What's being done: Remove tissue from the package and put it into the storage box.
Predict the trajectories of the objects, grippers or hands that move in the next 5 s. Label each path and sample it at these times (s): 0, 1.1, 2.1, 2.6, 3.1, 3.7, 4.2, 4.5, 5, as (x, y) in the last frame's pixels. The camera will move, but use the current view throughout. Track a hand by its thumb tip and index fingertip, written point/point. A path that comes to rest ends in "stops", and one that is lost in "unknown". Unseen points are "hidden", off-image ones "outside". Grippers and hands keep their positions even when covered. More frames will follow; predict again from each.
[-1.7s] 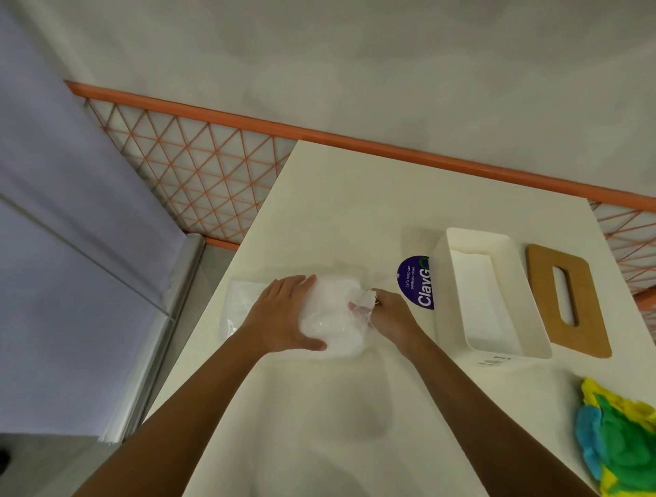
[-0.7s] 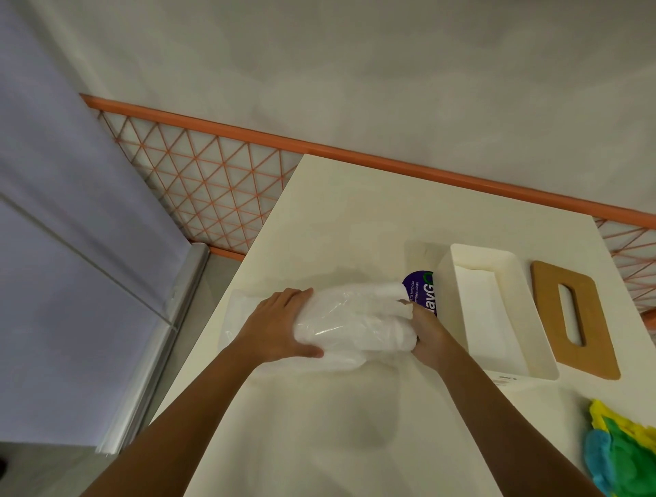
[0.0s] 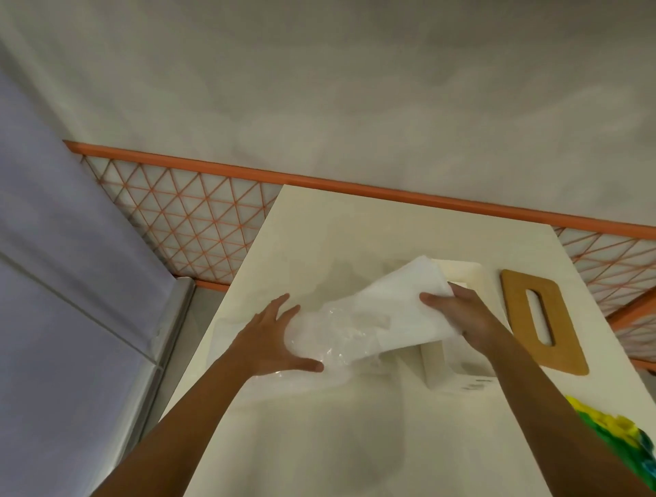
clear plastic tissue package: (297, 354) (296, 334) (296, 334) (296, 334) (296, 334) (289, 347) (284, 348) (281, 350) (291, 347)
stack of white tissues: (381, 313) (468, 269) (462, 323) stops
left hand: (325, 367)/(300, 302) (402, 261)/(399, 239) (443, 271)/(463, 265) (442, 272)/(448, 257) (349, 275)/(353, 261) (324, 381)/(307, 307) (326, 381)/(308, 312) (326, 378)/(309, 310) (320, 374)/(304, 305)
right hand: (418, 293)/(416, 285) (504, 264)/(504, 258) (489, 334)/(492, 321) (485, 324)/(488, 312) (409, 311)/(395, 307) (350, 343)/(345, 344) (333, 343)/(338, 330) (336, 339)/(337, 333) (354, 335)/(352, 333)

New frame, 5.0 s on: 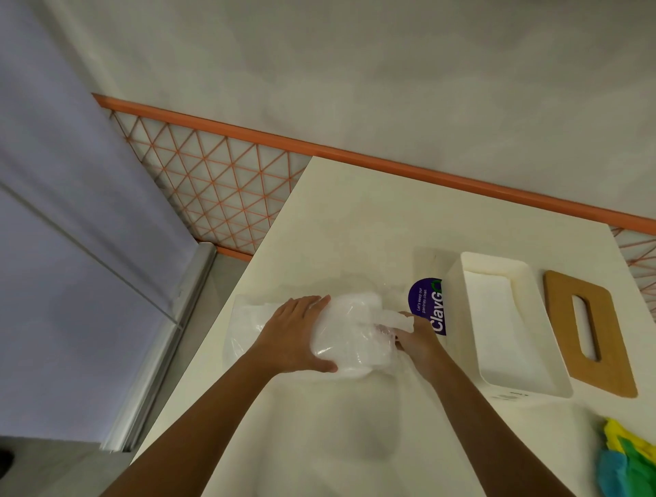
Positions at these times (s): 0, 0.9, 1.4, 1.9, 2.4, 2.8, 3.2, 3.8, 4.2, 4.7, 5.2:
stack of white tissues: (348, 334) (356, 328) (378, 322) (438, 311) (529, 275) (522, 290) (531, 311) (497, 328) (504, 326) stops
left hand: (340, 363)/(328, 289) (335, 363)/(324, 290) (335, 367)/(324, 294) (387, 310)/(353, 269) (463, 251)/(433, 252) (462, 269)/(465, 259) (495, 250)/(509, 233) (489, 278)/(498, 259) (473, 271)/(480, 251) (370, 287)/(366, 266) (338, 378)/(327, 296)
right hand: (379, 327)/(376, 323) (381, 310)/(374, 306) (403, 318)/(396, 305) (478, 289)/(475, 274) (588, 267)/(588, 253) (568, 289)/(582, 282) (567, 328)/(591, 312) (524, 344)/(526, 333) (525, 321)/(525, 308) (423, 319)/(404, 313) (376, 339)/(368, 348)

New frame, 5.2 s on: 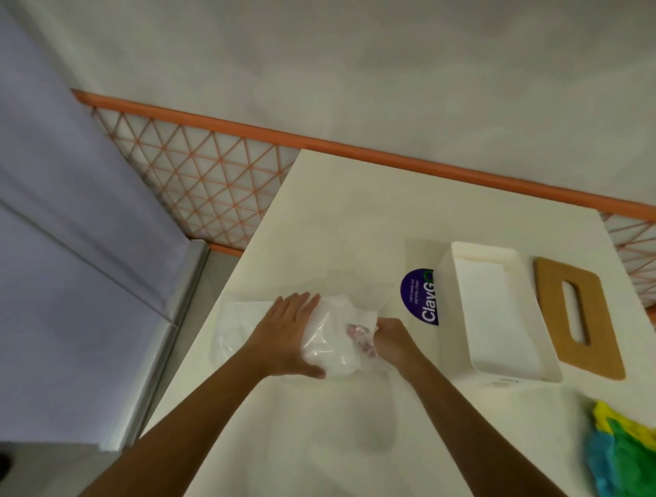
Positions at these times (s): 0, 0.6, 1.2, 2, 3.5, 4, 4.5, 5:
clear plastic tissue package: (295, 335) (289, 335) (287, 332) (285, 333) (292, 333) (280, 334) stops
stack of white tissues: hidden hidden hidden hidden (361, 316) (426, 308) (529, 287) (506, 305)
left hand: (331, 372)/(318, 291) (331, 366)/(319, 291) (328, 360)/(316, 284) (325, 359)/(314, 284) (319, 360)/(309, 287) (360, 307)/(331, 259) (458, 241)/(454, 256) (455, 274)/(445, 257)
right hand: (368, 332)/(361, 341) (334, 325)/(338, 326) (364, 326)/(346, 309) (344, 317)/(336, 315) (383, 299)/(379, 293) (458, 285)/(453, 267) (578, 272)/(573, 252) (562, 295)/(557, 289)

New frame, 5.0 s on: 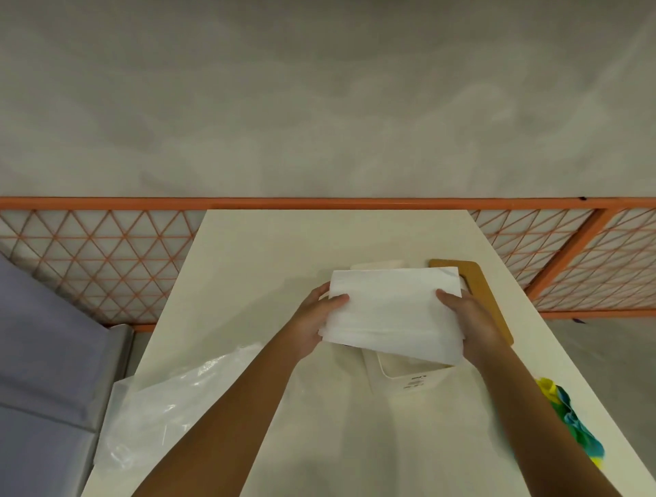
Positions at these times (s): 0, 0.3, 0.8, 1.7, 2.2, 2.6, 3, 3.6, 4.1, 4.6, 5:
clear plastic tissue package: (184, 408) (184, 408) (184, 408) (184, 408) (184, 408) (184, 408) (184, 408) (209, 407) (205, 406) (199, 408) (207, 403)
stack of white tissues: (395, 312) (388, 304) (390, 289) (401, 301) (400, 320) (400, 322) (395, 323) (390, 331) stops
left hand: (350, 296)/(342, 282) (346, 288)/(336, 259) (350, 236)/(356, 246) (369, 286)/(357, 267) (366, 299)/(366, 265) (389, 321)/(379, 308) (389, 312)/(385, 296) (251, 339)/(238, 318) (243, 438)/(218, 354) (246, 429)/(220, 352) (241, 434)/(213, 353)
right hand: (433, 290)/(433, 286) (429, 293)/(438, 280) (404, 284)/(400, 282) (411, 299)/(416, 290) (412, 337)/(417, 300) (433, 346)/(423, 327) (418, 340)/(415, 333) (310, 357)/(309, 352) (286, 379)/(292, 366) (248, 382)/(257, 377) (267, 364)/(264, 361)

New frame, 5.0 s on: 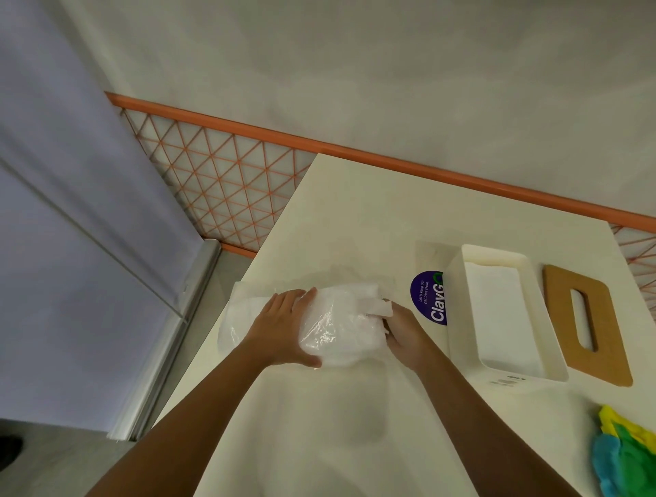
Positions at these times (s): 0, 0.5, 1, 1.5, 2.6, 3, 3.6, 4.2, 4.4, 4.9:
stack of white tissues: (336, 322) (339, 321) (384, 309) (484, 284) (518, 300) (507, 317) (501, 317) stops
left hand: (324, 361)/(313, 284) (332, 360)/(313, 284) (334, 368)/(315, 290) (387, 263)/(369, 241) (492, 279)/(488, 278) (484, 295)/(475, 290) (478, 294)/(475, 275) (453, 247)/(442, 231) (387, 241)/(380, 228) (328, 339)/(317, 270)
right hand: (360, 311)/(355, 307) (357, 317)/(351, 309) (415, 306)/(412, 294) (530, 274)/(533, 257) (530, 327)/(534, 320) (526, 349)/(527, 344) (524, 342)/(524, 325) (465, 294)/(463, 284) (429, 298)/(423, 290) (382, 328)/(373, 317)

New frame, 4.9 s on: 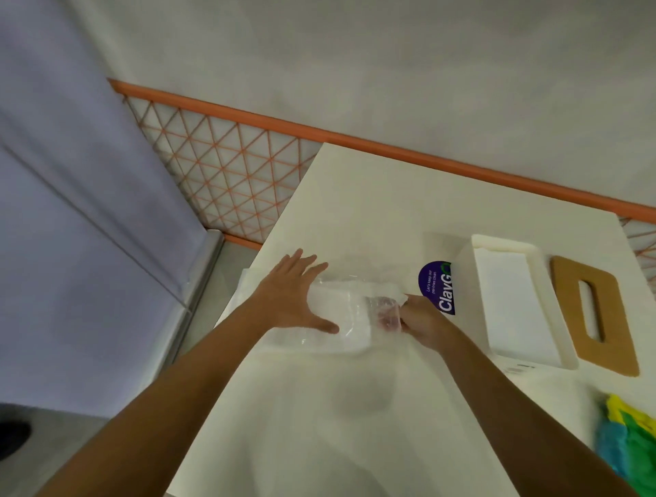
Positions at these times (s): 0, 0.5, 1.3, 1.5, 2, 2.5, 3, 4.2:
stack of white tissues: hidden hidden (333, 312) (336, 311) (344, 311) (347, 302) (346, 304) (371, 305)
left hand: (339, 327)/(327, 258) (332, 347)/(320, 278) (330, 346)/(316, 275) (329, 347)/(314, 276) (334, 348)/(315, 273) (326, 337)/(315, 266) (333, 349)/(317, 267) (324, 337)/(309, 274)
right hand: (392, 316)/(382, 306) (356, 315)/(362, 300) (372, 306)/(372, 310) (374, 297)/(372, 300) (376, 299)/(377, 289) (392, 286)/(383, 282) (372, 302)/(369, 300) (394, 299)/(391, 292)

